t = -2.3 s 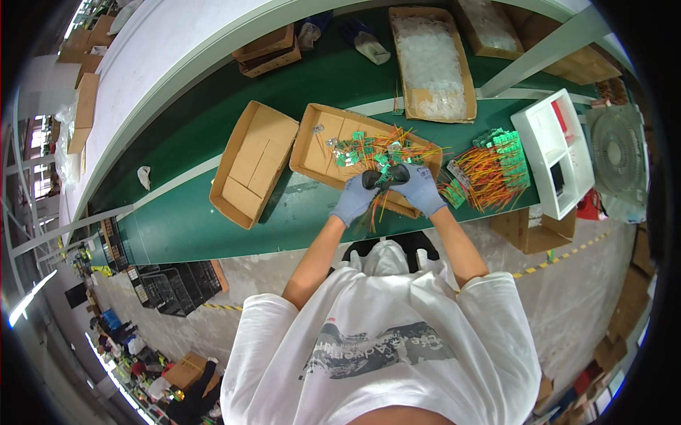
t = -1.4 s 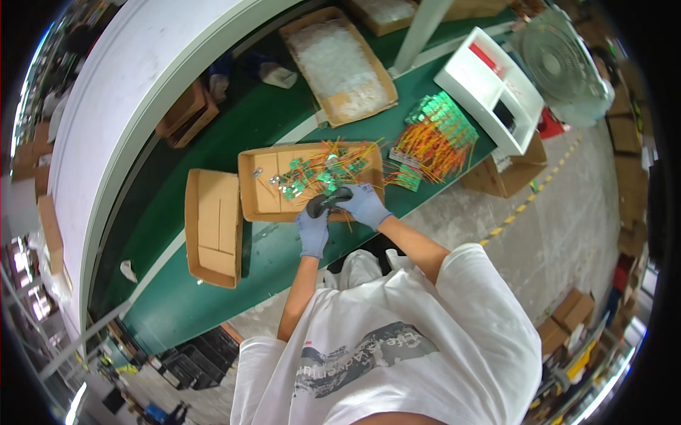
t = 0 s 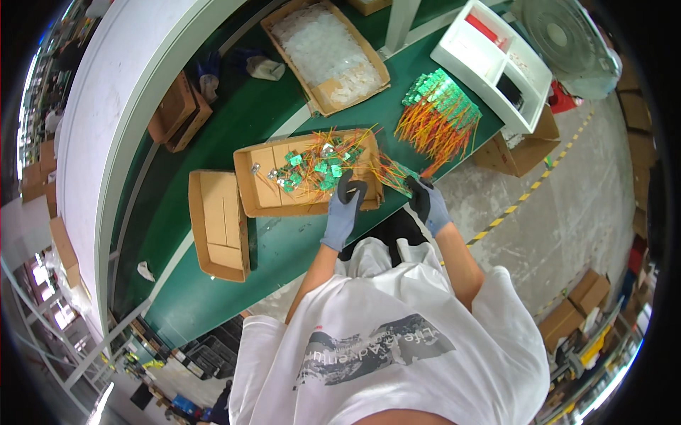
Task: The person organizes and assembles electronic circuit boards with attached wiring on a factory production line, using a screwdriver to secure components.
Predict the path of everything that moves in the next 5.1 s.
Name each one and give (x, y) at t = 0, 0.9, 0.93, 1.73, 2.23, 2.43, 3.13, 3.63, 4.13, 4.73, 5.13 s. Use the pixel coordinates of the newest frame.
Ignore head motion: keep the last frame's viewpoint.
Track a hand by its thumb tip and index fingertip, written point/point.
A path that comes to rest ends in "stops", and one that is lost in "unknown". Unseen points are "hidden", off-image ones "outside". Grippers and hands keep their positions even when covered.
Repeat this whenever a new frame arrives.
small green wired circuit panel: (402, 180) (331, 188) (330, 188) (318, 190) (326, 179) (325, 184) (321, 187) (310, 173) (319, 185) (321, 181) (321, 179)
left hand: (362, 191)/(354, 176) (326, 193)/(321, 185) (324, 194)/(321, 186) (327, 201)/(317, 189) (325, 196)/(313, 189) (322, 196)/(313, 184) (321, 198)/(316, 195) (306, 181)/(297, 169) (303, 177)/(308, 167) (316, 181)/(312, 174) (317, 177)/(313, 170)
right hand: (411, 181)/(411, 181) (348, 181)/(347, 177) (343, 185)/(344, 179) (334, 187)/(332, 177) (341, 178)/(342, 163) (332, 181)/(330, 160) (333, 191)/(331, 182) (320, 175)/(320, 160) (327, 179)/(326, 180) (327, 182)/(334, 179) (329, 176)/(330, 169)

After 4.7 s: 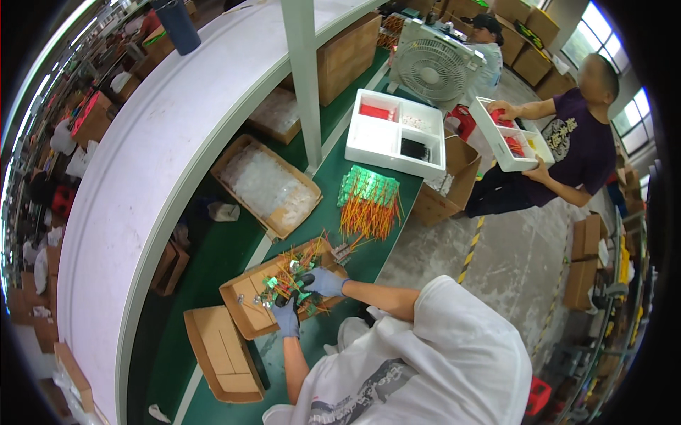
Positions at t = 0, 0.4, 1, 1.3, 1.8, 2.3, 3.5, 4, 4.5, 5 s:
wired circuit panel with silver components: (342, 253) (342, 253) (342, 253) (342, 253) (342, 253) (342, 253) (345, 252) (342, 258) (359, 239) (355, 232)
single small wired circuit board: (269, 237) (269, 237) (269, 237) (269, 237) (269, 237) (269, 237) (269, 237) (269, 237) (263, 242) (257, 269)
left hand: (293, 294)/(288, 290) (294, 292)/(287, 288) (295, 294)/(291, 292) (298, 293)/(291, 290) (291, 296)/(284, 295) (281, 297)/(275, 291) (272, 309)/(252, 308) (320, 279)/(307, 264) (275, 240)/(264, 239) (267, 272)/(262, 267)
right hand: (302, 291)/(307, 286) (302, 287)/(301, 281) (301, 286)/(296, 280) (302, 286)/(308, 281) (296, 285)/(298, 277) (292, 295)/(296, 294) (337, 259)/(341, 250) (343, 267)/(339, 245) (359, 235)/(357, 229) (357, 227)/(354, 223)

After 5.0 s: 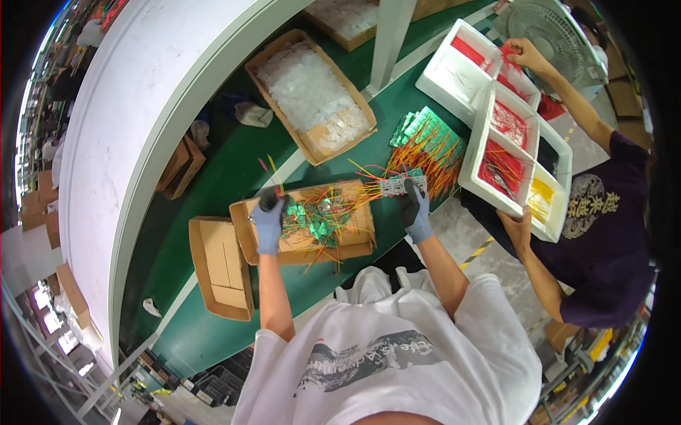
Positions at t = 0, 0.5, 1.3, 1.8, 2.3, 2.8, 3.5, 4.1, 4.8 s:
wired circuit panel with silver components: (402, 186) (339, 225) (310, 247) (311, 245) (318, 232) (322, 231) (334, 235) hidden hidden
left hand: (288, 198)/(283, 190) (315, 232)/(316, 219) (282, 281)/(271, 280) (315, 254)/(316, 248) (321, 244)/(317, 233) (326, 245)/(317, 229) (336, 248)/(335, 240) (319, 243)/(310, 233) (301, 287)/(287, 293)
right hand: (407, 183)/(405, 174) (341, 216)/(332, 208) (309, 237)/(308, 228) (311, 243)/(310, 239) (324, 220)/(323, 217) (330, 240)/(328, 228) (336, 246)/(335, 234) (340, 224)/(340, 216) (313, 231)/(311, 203)

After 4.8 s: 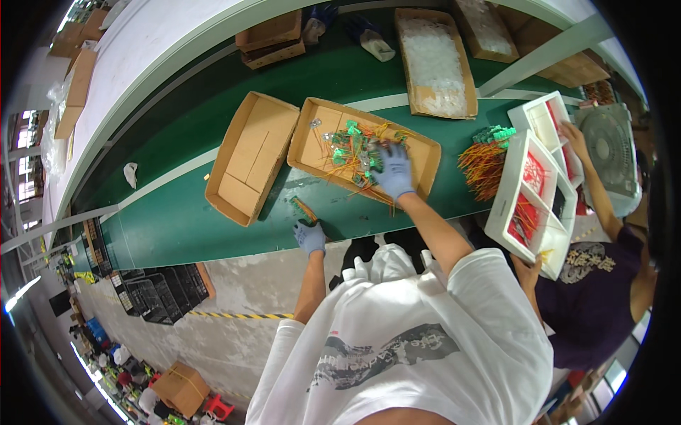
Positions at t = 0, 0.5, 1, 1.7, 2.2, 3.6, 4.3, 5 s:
cardboard tray of loose circuit boards: (364, 150) (364, 150) (364, 150) (364, 150) (364, 150) (364, 150) (393, 157) (385, 157)
narrow wired circuit board strip: (301, 209) (333, 210) (362, 190) (388, 161) (390, 178) hidden hidden hidden
left hand: (318, 221)/(299, 220) (326, 225)/(325, 219) (357, 194)/(358, 189) (388, 166)/(380, 165) (389, 189)/(389, 176) (369, 167)/(361, 154) (329, 177)/(315, 163) (340, 206)/(333, 204)
right hand: (377, 167)/(393, 143) (394, 173)/(409, 152) (402, 175)/(397, 165) (402, 162)/(408, 150) (394, 184)/(397, 171) (414, 173)/(421, 164) (448, 184)/(452, 185) (471, 175)/(479, 166)

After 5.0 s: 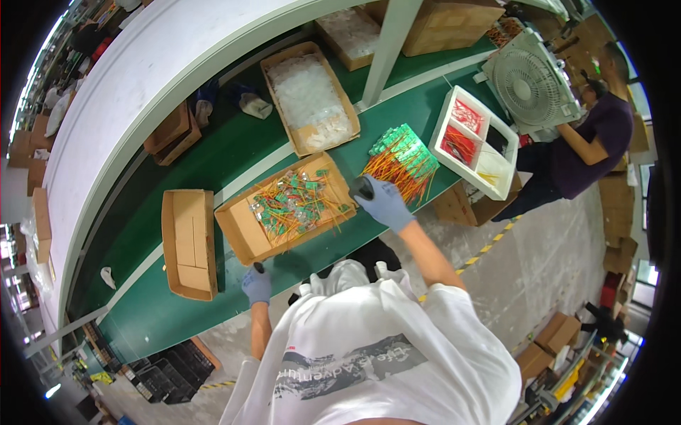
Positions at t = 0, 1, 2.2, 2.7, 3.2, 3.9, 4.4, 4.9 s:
large green wired circuit panel: (406, 155) (408, 157) (362, 192) (294, 214) (291, 236) (288, 231) (269, 212) (274, 221)
left hand: (267, 266)/(261, 266) (389, 145)/(375, 142) (328, 194)/(326, 182) (267, 240)/(264, 221) (275, 248)/(267, 231) (275, 247)/(271, 233) (266, 249)/(261, 232) (274, 245)/(273, 235)
right hand: (356, 197)/(365, 183) (587, 266)/(584, 214) (390, 189)/(385, 162) (328, 194)/(323, 183) (315, 224)/(308, 213) (311, 233)/(303, 217) (296, 219)/(290, 205) (291, 224)/(284, 201)

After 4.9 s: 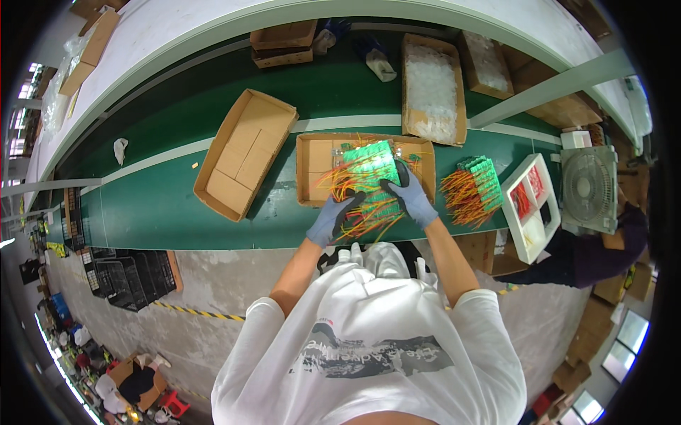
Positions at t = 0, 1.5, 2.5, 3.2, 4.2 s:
large green wired circuit panel: (371, 175) (283, 213) stops
left hand: (362, 197)/(361, 187) (281, 215)/(264, 208) (377, 193)/(378, 183) (385, 197)/(385, 179) (386, 190)/(384, 183)
right hand: (386, 186)/(387, 163) (387, 182)/(385, 173) (382, 199)/(384, 190) (392, 203)/(391, 195) (400, 191)/(404, 184)

